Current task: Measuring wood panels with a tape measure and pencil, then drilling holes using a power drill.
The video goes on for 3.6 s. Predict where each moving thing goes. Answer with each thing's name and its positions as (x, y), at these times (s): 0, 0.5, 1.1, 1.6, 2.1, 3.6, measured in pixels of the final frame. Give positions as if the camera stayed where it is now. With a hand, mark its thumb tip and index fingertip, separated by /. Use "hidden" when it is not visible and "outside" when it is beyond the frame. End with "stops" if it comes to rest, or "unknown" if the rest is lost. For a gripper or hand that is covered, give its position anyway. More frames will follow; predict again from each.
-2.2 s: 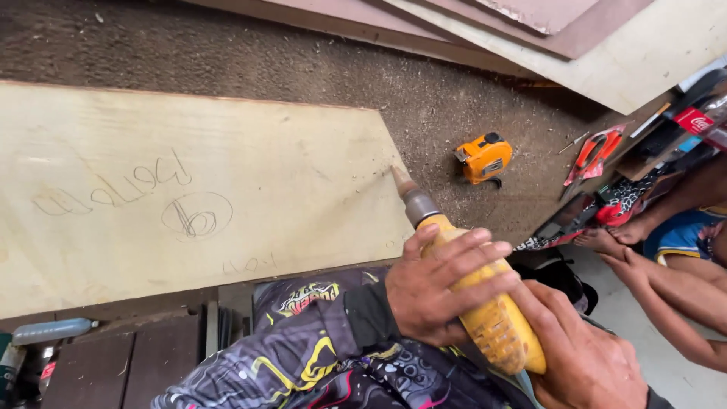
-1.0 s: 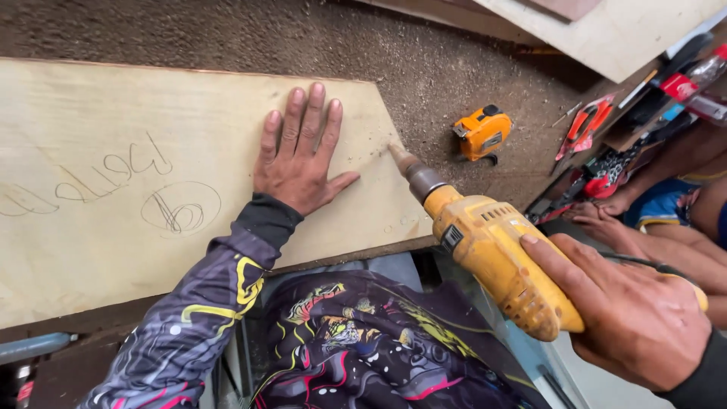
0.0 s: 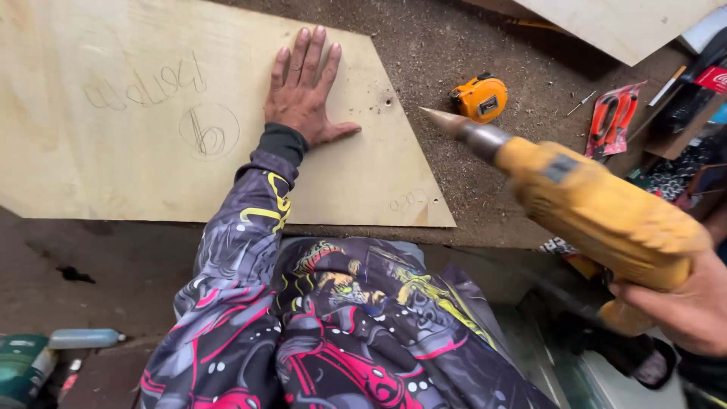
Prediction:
yellow power drill: (591, 204) (543, 206) (549, 215) stops
angled plywood panel marked Bottom: (204, 114) (204, 114) (182, 123) outside outside (231, 120)
orange tape measure: (480, 99) (480, 99) (480, 99) (480, 99) (480, 99) (384, 196)
left hand: (359, 129)/(336, 44) (367, 198)/(335, 163) (164, 186)/(155, 209) outside outside (410, 185)/(410, 158)
right hand: (612, 285)/(638, 223) (523, 247)/(532, 216) (425, 179)/(434, 166) (410, 200)/(403, 190) (400, 196)/(389, 222) (413, 183)/(411, 168)

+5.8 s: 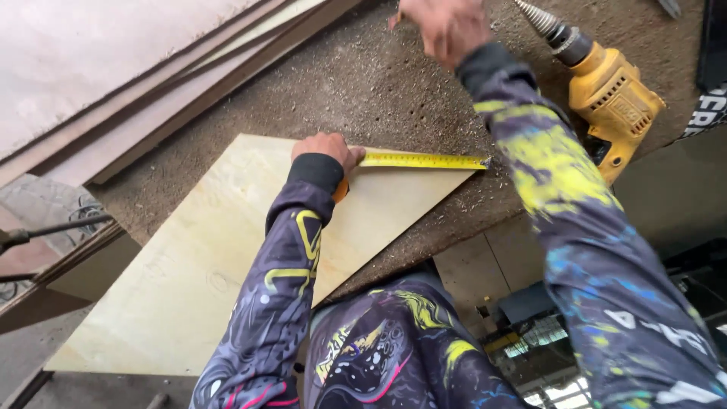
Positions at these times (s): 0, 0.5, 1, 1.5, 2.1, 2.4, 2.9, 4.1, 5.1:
orange tape measure: (338, 187) (330, 191) (331, 195) (330, 193) (317, 229) (317, 229) (317, 230) (203, 166) (160, 139)
yellow pencil: hidden (545, 147) (501, 159) (497, 161) (499, 165) (496, 167) (494, 169) (330, 166) (317, 157)
left hand: (364, 145)/(335, 161) (365, 148)/(330, 164) (366, 151)/(330, 170) (366, 150)/(330, 166) (368, 208)/(329, 214) (368, 208)/(332, 212) (368, 208)/(332, 211) (235, 132)/(217, 136) (247, 133)/(213, 136)

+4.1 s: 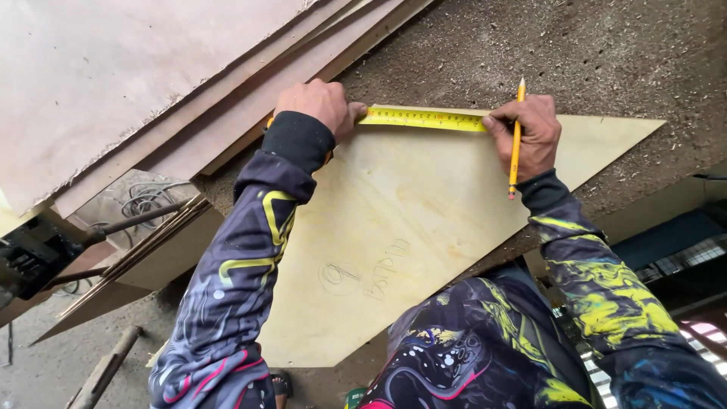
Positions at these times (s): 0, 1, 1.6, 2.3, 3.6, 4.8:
orange tape measure: (324, 150) (275, 121) (325, 151) (322, 165) (316, 235) (316, 232)
yellow pencil: (517, 139) (528, 129) (519, 108) (524, 103) (508, 125) (510, 120)
left hand: (365, 106)/(337, 113) (375, 106)/(332, 113) (377, 108)/(329, 111) (376, 131)/(327, 143) (373, 205)/(332, 205) (375, 205)/(331, 208)
right hand: (485, 115)/(492, 116) (503, 110)/(509, 100) (458, 108)/(464, 112) (460, 105)/(468, 108) (454, 113)/(461, 117) (454, 114)/(461, 118)

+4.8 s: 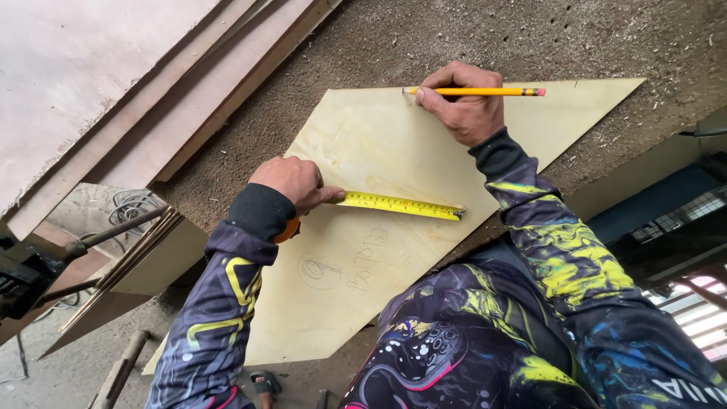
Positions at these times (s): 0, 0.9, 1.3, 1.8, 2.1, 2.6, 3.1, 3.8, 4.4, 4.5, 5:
orange tape measure: (287, 229) (437, 265) (431, 257) (435, 250) (434, 252) (433, 254) (433, 253) (508, 261) (575, 248) (571, 245) (578, 242)
yellow pencil: (477, 92) (393, 54) (379, 67) (412, 19) (418, 27) (420, 35) (421, 38) outside (666, 22) (667, 26) (649, 12)
left hand: (347, 196)/(302, 202) (407, 206)/(417, 217) (394, 209)/(410, 220) (402, 202)/(417, 228) (403, 204)/(421, 229) (402, 203)/(422, 236) (403, 202)/(422, 234) (489, 200)/(497, 218) (554, 197)/(565, 216) stops
right hand: (417, 91)/(425, 95) (419, 77)/(412, 68) (408, 80)/(402, 78) (399, 43)/(407, 71) (407, 84)/(404, 75) (410, 94)/(413, 79) (412, 96)/(413, 84) outside (601, 78)/(592, 65) (607, 84)/(595, 70) (588, 76)/(586, 62)

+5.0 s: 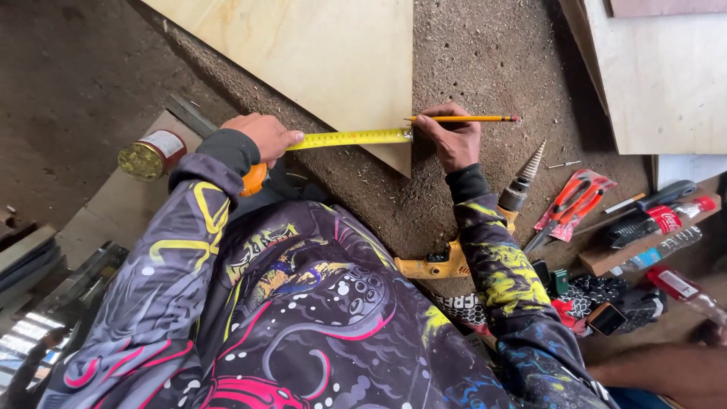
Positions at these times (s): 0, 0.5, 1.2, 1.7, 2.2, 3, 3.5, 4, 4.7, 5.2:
yellow power drill: (457, 257) (457, 257) (457, 257) (457, 257) (457, 257) (457, 257) (492, 243) (498, 247) (442, 239) (437, 225)
orange tape measure: (253, 178) (251, 178) (249, 178) (248, 176) (247, 174) (246, 187) (470, 39) (537, 10) stops
yellow pencil: (463, 118) (462, 119) (457, 121) (454, 122) (454, 123) (509, 97) (487, 127) stops
left hand: (300, 133)/(278, 161) (300, 134)/(276, 164) (298, 140)/(275, 166) (300, 140)/(277, 165) (300, 140)/(277, 165) (296, 108)/(293, 146) outside (388, 140)/(379, 46) (399, 129)/(378, 79) (402, 117)/(382, 78)
right hand: (411, 115)/(419, 110) (412, 120)/(420, 116) (408, 124)/(413, 121) (406, 126)/(410, 121) (407, 126)/(410, 122) (474, 116)/(475, 123) (484, 264)/(504, 275) (480, 283)/(477, 253) (411, 325)/(483, 286) (410, 312)/(480, 269)

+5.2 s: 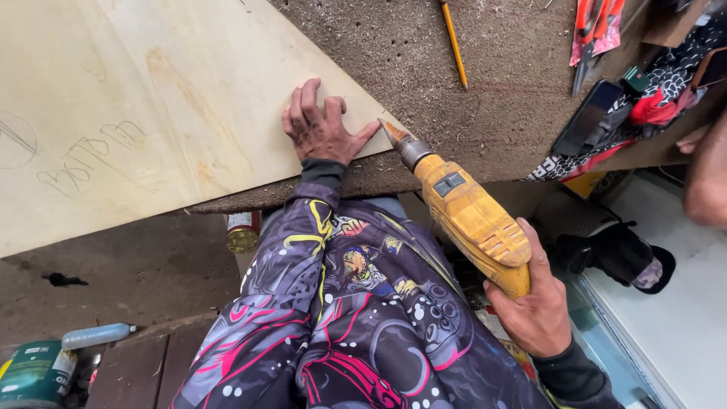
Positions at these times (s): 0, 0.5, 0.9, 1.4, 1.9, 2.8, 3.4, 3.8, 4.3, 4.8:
yellow power drill: (468, 214) (439, 216) (442, 210) (446, 213) (448, 215) (495, 219) (552, 216) (387, 141) (348, 116) (355, 124)
angled plywood panel marked Bottom: (97, 119) (97, 119) (97, 119) (97, 119) (97, 119) (97, 119) (10, 106) outside stops
left hand: (376, 116)/(336, 107) (351, 129)/(338, 110) (346, 128)/(338, 107) (339, 120)/(338, 106) (339, 120)/(337, 106) (343, 131)/(334, 114) (326, 107)/(310, 62) (268, 43)/outside (255, 31)/outside (251, 27)/outside
right hand: (491, 286)/(525, 223) (462, 295)/(473, 215) (482, 288)/(474, 198) (480, 277)/(479, 195) (490, 273)/(478, 191) (543, 299)/(537, 202) (547, 316)/(596, 236) (427, 251)/(436, 116) (390, 222)/(390, 81) (397, 228)/(389, 87)

